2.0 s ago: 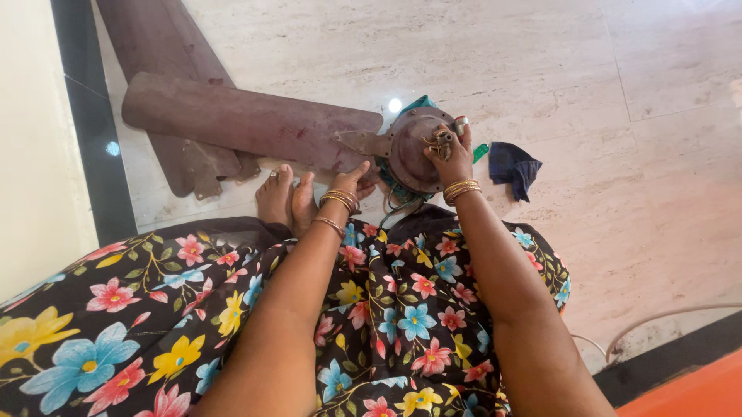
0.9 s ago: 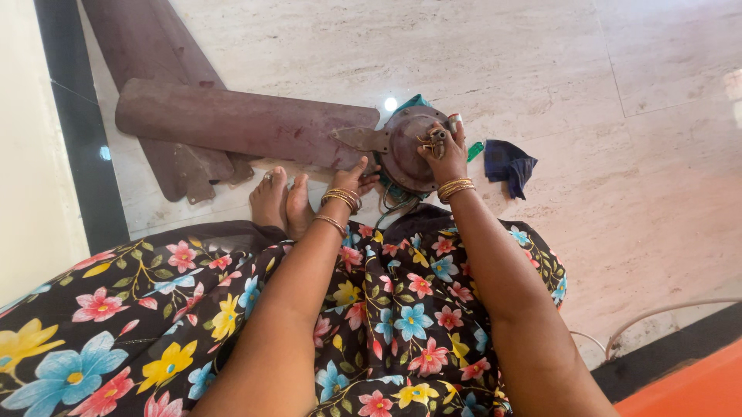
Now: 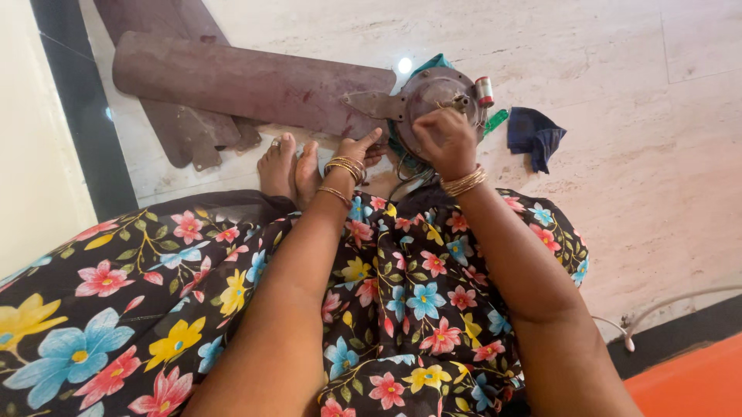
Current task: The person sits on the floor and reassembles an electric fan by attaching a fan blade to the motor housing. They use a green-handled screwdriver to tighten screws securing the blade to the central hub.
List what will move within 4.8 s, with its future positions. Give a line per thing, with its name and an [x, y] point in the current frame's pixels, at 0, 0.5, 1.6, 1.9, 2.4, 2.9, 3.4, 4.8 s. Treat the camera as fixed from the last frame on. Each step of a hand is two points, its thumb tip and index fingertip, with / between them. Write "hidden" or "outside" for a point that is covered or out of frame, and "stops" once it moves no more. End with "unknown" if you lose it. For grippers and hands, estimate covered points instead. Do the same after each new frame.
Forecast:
left hand: [378, 130]/[378, 142] [359, 119]/[358, 133] [366, 125]/[328, 109] [381, 120]/[374, 97] [391, 124]/[403, 109] [390, 135]/[398, 106] [388, 134]/[402, 105] [387, 136]/[397, 115]
right hand: [417, 129]/[422, 126] [369, 188]/[370, 184] [418, 120]/[419, 116] [418, 118]/[419, 110] [415, 118]/[414, 112] stops

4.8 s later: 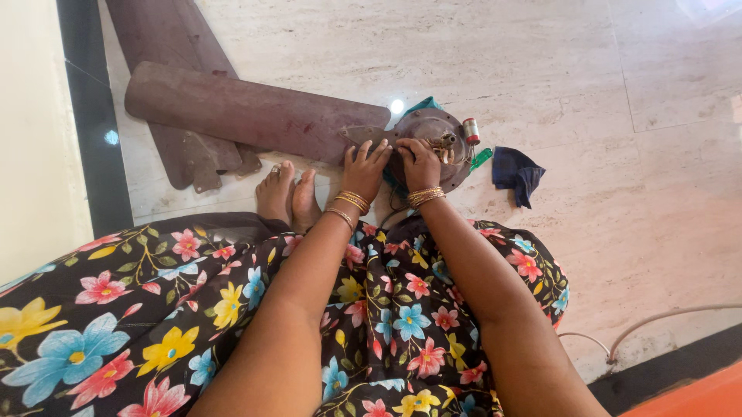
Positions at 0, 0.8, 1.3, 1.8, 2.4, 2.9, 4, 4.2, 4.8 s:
green-handled screwdriver: [480, 159] [480, 159] [480, 159] [480, 159] [480, 159] [480, 159] [473, 163] [499, 150] [473, 140]
right hand: [401, 148]/[400, 143] [398, 149]/[396, 147] [398, 151]/[394, 148] [399, 151]/[397, 147] [400, 153]/[398, 146] [400, 154]/[398, 145] [467, 169]/[478, 174] [495, 150]/[506, 150] [473, 140]/[495, 125]

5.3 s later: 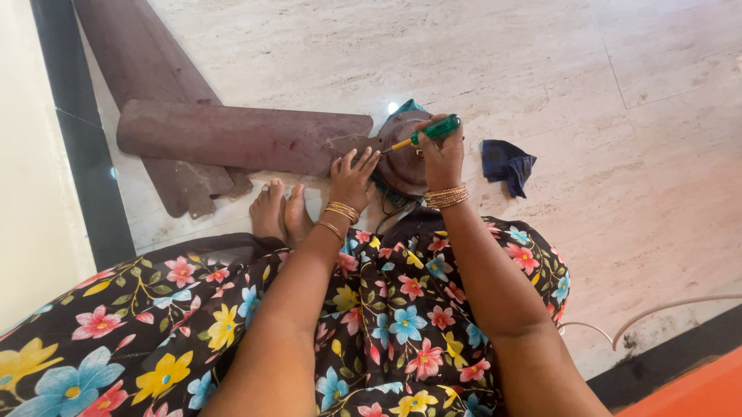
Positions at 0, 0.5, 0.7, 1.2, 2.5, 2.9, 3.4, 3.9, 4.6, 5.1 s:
green-handled screwdriver: [425, 134] [424, 141] [423, 141] [423, 142] [412, 142] [410, 141] [409, 143] [408, 145] [409, 142] [418, 141]
left hand: [372, 184]/[379, 152] [374, 186]/[379, 152] [374, 186]/[379, 152] [373, 187]/[378, 152] [380, 157]/[380, 151] stops
right hand: [422, 135]/[434, 120] [421, 144]/[431, 128] [421, 146]/[430, 129] [420, 147]/[429, 130] [400, 139]/[413, 133] [396, 144]/[414, 126] [395, 140]/[414, 130] [400, 147]/[412, 116] [406, 142]/[421, 119] [412, 140]/[430, 121]

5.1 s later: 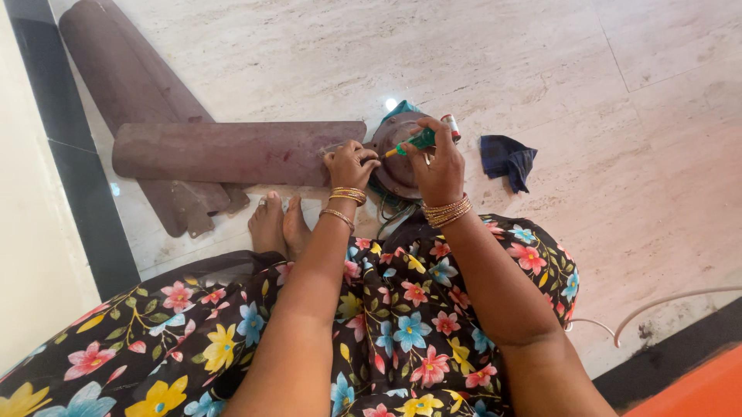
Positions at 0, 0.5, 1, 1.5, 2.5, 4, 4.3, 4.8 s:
green-handled screwdriver: [410, 144] [428, 139] [425, 140] [418, 144] [411, 144] [404, 148] stops
left hand: [380, 164]/[374, 159] [373, 161]/[370, 158] [373, 162]/[370, 160] [373, 163]/[371, 160] [373, 163]/[373, 159] [371, 157]/[372, 138] [387, 157]/[392, 142] [398, 151]/[403, 132]
right hand: [404, 144]/[421, 123] [426, 133]/[446, 112] [422, 134]/[441, 114] [411, 139]/[431, 122] [407, 139]/[426, 126] [399, 142]/[417, 126] [399, 141]/[416, 125] [398, 145]/[410, 123]

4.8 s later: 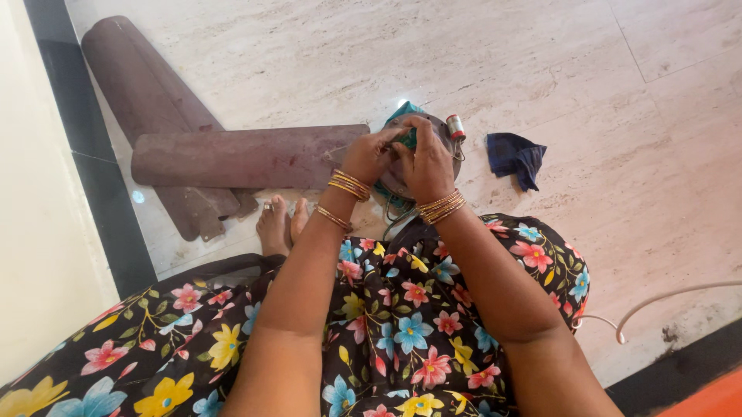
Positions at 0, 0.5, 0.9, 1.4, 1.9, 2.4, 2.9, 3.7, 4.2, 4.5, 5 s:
brown fan blade: [252, 158] [252, 158] [252, 158] [252, 158] [252, 158] [252, 158] [252, 158] [247, 156] [224, 144] [215, 131] [208, 124]
green-handled screwdriver: [405, 141] [400, 142] [398, 144] [394, 142] [396, 140] [395, 142] [395, 140] [389, 142] stops
left hand: [400, 149]/[404, 131] [394, 151]/[401, 141] [394, 152]/[400, 142] [391, 150]/[394, 137] [393, 149]/[396, 137] [391, 150]/[394, 139] [392, 150]/[389, 136] [245, 170]/[247, 176] [238, 158]/[226, 155] [235, 150]/[222, 146] [234, 144]/[221, 139]
right hand: [396, 143]/[407, 121] [393, 145]/[398, 116] [389, 149]/[392, 119] [390, 147]/[390, 121] [391, 142]/[388, 119] [386, 147]/[388, 121] [384, 147]/[389, 124] [393, 139]/[394, 116] [390, 138]/[389, 114] [386, 140]/[385, 115] [379, 144]/[379, 117]

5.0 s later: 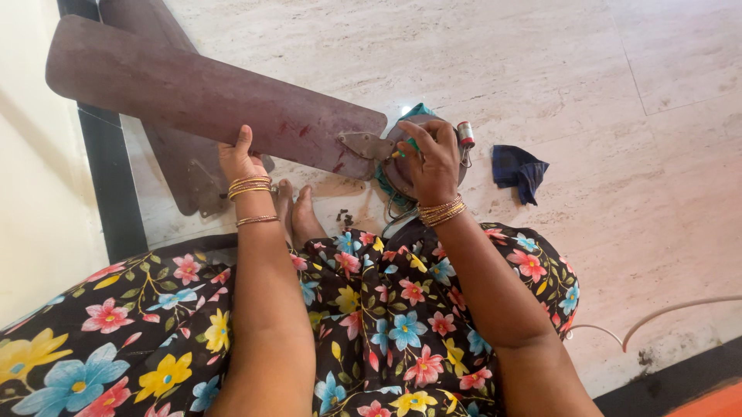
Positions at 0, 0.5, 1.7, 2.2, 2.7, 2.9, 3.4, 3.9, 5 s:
brown fan blade: [228, 103] [227, 104] [224, 105] [224, 104] [230, 113] [231, 115] [232, 117] stops
right hand: [399, 146]/[404, 119] [406, 142]/[412, 114] [404, 144]/[401, 122] [403, 149]/[405, 126] [411, 146]/[415, 117] [412, 139]/[419, 112] [416, 136]/[421, 111] [411, 140]/[419, 114] [409, 144]/[416, 121]

